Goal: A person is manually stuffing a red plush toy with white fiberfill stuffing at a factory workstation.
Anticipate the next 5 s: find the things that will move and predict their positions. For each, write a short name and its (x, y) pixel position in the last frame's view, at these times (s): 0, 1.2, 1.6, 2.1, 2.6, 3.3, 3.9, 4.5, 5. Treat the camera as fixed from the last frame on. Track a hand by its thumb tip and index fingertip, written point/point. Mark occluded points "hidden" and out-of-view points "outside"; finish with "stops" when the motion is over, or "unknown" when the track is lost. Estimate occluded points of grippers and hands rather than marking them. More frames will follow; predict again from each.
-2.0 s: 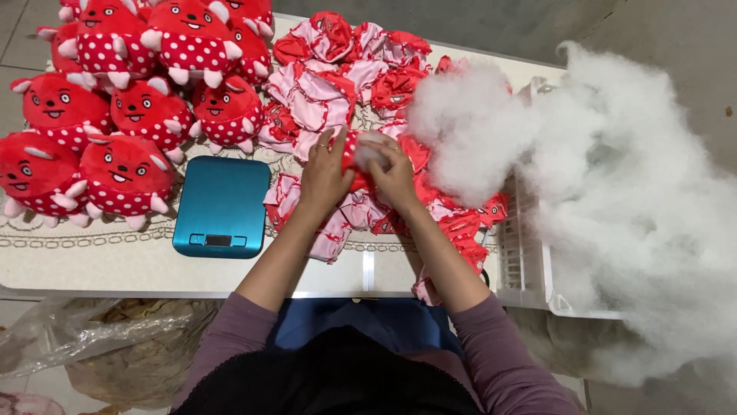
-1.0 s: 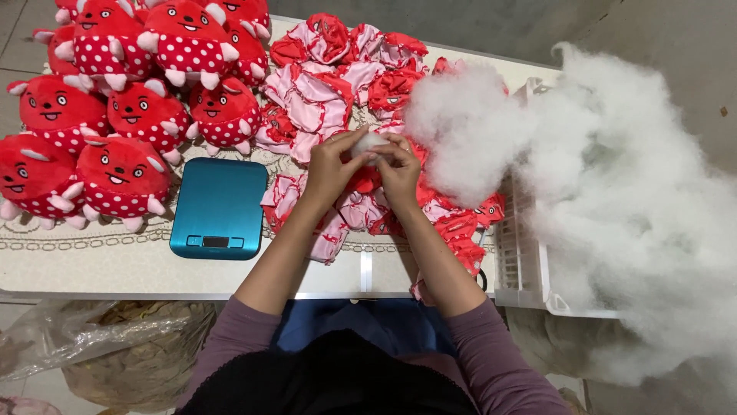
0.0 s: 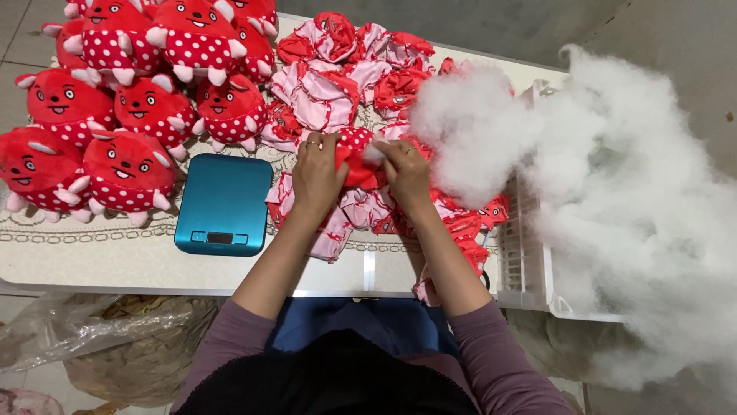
red polka-dot plush toy: (357, 158) (362, 149) (371, 136) (368, 134) (371, 125) (371, 118) (388, 121) (383, 132) (392, 137)
small white fiberfill tuft: (373, 152) (359, 161) (374, 148) hidden hidden hidden hidden hidden hidden
left hand: (341, 166)/(337, 139) (348, 151)/(345, 122) (362, 152)/(362, 122) (349, 139)/(345, 106) (360, 147)/(358, 113) (370, 141)/(339, 97) (390, 156)/(388, 130) (391, 159)/(390, 136) (398, 174)/(386, 120)
right hand: (385, 156)/(375, 143) (360, 167)/(354, 158) (369, 142)/(365, 127) (356, 154)/(362, 138) (367, 136)/(380, 94) (375, 148)/(391, 95) (390, 114)/(401, 125) (396, 113)/(393, 118) (390, 120)/(394, 109)

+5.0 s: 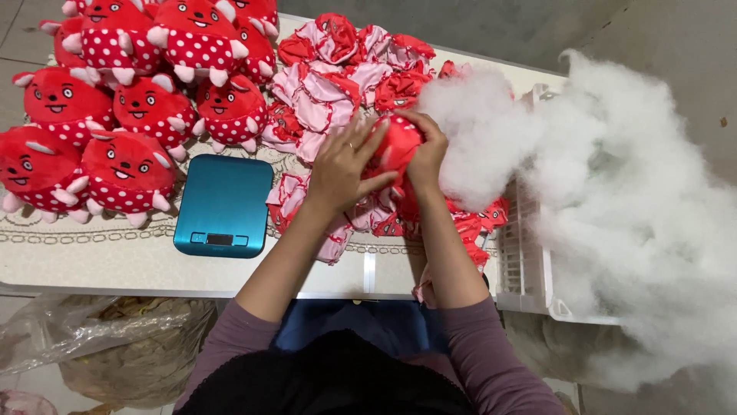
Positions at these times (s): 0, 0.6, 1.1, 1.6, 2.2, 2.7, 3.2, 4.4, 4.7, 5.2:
red polka-dot plush toy: (394, 142) (388, 152) (385, 144) (384, 138) (386, 136) (389, 134) (390, 138) (362, 128) (366, 135) (364, 149)
left hand: (399, 178)/(388, 124) (400, 179)/(395, 131) (384, 157)/(380, 121) (376, 148)/(366, 121) (364, 145)/(379, 122) (370, 167)/(386, 125) (378, 159)/(392, 143) (343, 141)/(356, 114) (359, 147)/(369, 127) (375, 166)/(371, 166)
right hand: (392, 125)/(396, 113) (376, 133)/(376, 120) (374, 140)/(379, 116) (397, 124)/(391, 117) (395, 129)/(394, 117) (386, 134)/(399, 114) (391, 125)/(409, 119) (378, 144)/(372, 133) (389, 145)/(384, 132) (372, 156)/(367, 149)

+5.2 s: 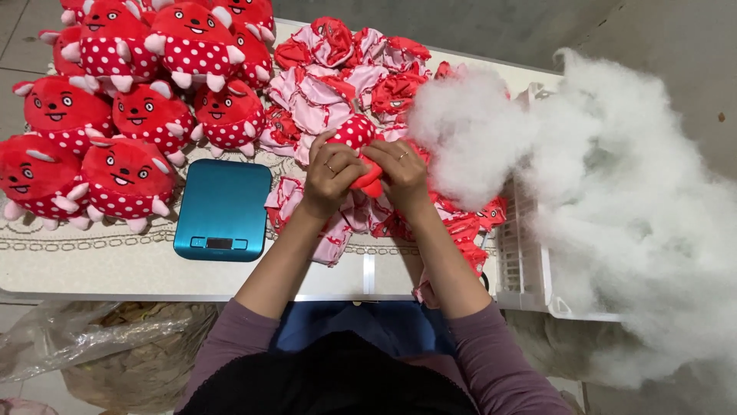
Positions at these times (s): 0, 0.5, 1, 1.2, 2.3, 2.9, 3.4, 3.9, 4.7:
red polka-dot plush toy: (359, 151) (368, 154) (355, 157) (361, 158) (373, 151) (374, 154) (368, 153) (379, 152) (369, 155)
left hand: (370, 168)/(367, 168) (381, 174)/(371, 167) (350, 144)/(349, 145) (354, 146)/(357, 144) (379, 163)/(381, 131) (370, 146)/(376, 141) (363, 148)/(369, 140) (381, 156)/(384, 153) (378, 180)/(367, 165)
right hand: (368, 158)/(363, 151) (370, 162)/(371, 156) (364, 163)/(356, 150) (366, 169)/(359, 153) (382, 162)/(385, 161) (374, 171)/(371, 160) (380, 159)/(375, 145) (394, 159)/(400, 166) (384, 162)/(380, 158)

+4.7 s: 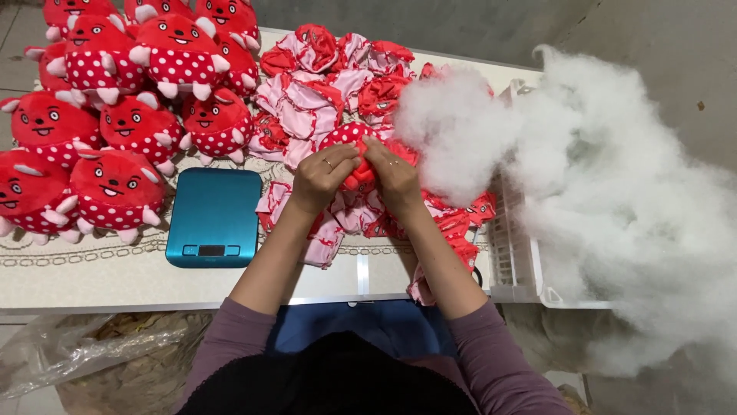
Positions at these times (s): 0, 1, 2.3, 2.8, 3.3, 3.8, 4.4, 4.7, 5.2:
red polka-dot plush toy: (356, 153) (369, 151) (363, 145) (361, 143) (369, 145) (380, 145) (359, 149) (350, 153) (353, 163)
left hand: (366, 177)/(354, 163) (382, 165)/(383, 165) (369, 161)/(368, 153) (351, 157)/(356, 126) (368, 160)/(361, 150) (388, 167)/(381, 157) (357, 154)/(356, 154) (343, 154)/(341, 162) (340, 163)/(339, 169)
right hand: (371, 160)/(367, 155) (369, 186)/(374, 157) (370, 153)/(366, 145) (373, 149)/(365, 150) (377, 156)/(378, 158) (370, 149)/(372, 144) (362, 158)/(367, 162) (365, 169)/(355, 138) (370, 168)/(361, 152)

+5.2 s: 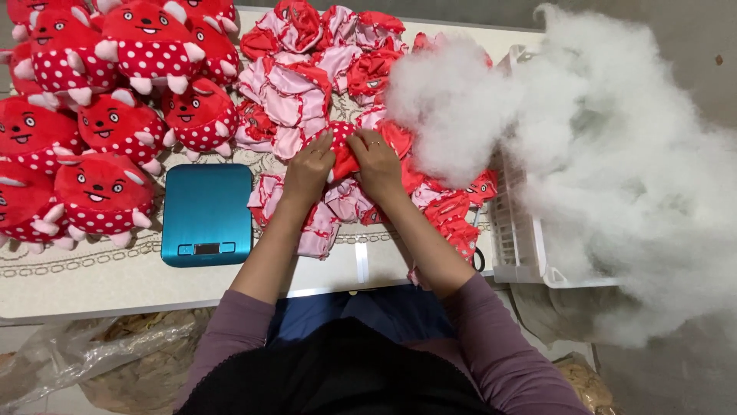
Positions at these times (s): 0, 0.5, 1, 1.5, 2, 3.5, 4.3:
small white fiberfill tuft: hidden hidden hidden hidden hidden (404, 154) (388, 137)
left hand: (328, 152)/(327, 158) (327, 150)/(328, 157) (322, 147)/(331, 137) (316, 158)/(325, 124) (403, 174)/(415, 136) (394, 147)/(395, 152) (390, 143)/(388, 118)
right hand: (360, 155)/(349, 139) (344, 146)/(335, 132) (343, 148)/(332, 130) (354, 164)/(334, 126) (430, 162)/(421, 139) (415, 142)/(410, 139) (436, 166)/(435, 140)

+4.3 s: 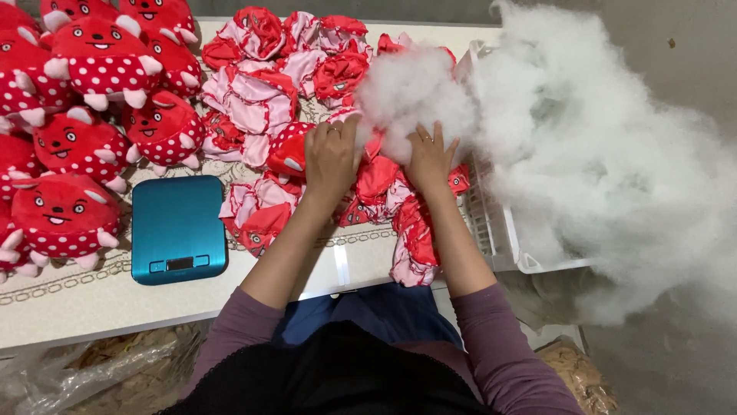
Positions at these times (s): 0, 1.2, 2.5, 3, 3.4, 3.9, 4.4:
red polka-dot plush toy: (290, 151) (302, 152) (297, 145) (310, 156) (306, 165) (301, 150) (299, 147)
small white fiberfill tuft: (358, 137) (323, 142) (324, 128) (297, 121) (303, 134) (307, 149) (300, 159)
left hand: (361, 143)/(356, 118) (314, 167)/(305, 162) (281, 153)/(282, 122) (306, 147)/(293, 136) (298, 139)/(285, 111) (287, 147)/(289, 119) (286, 142)/(278, 119)
right hand: (411, 164)/(408, 138) (318, 152)/(309, 147) (332, 136)/(323, 134) (325, 137)/(320, 132) (296, 170)/(280, 149) (315, 153)/(309, 149) (305, 169)/(303, 164)

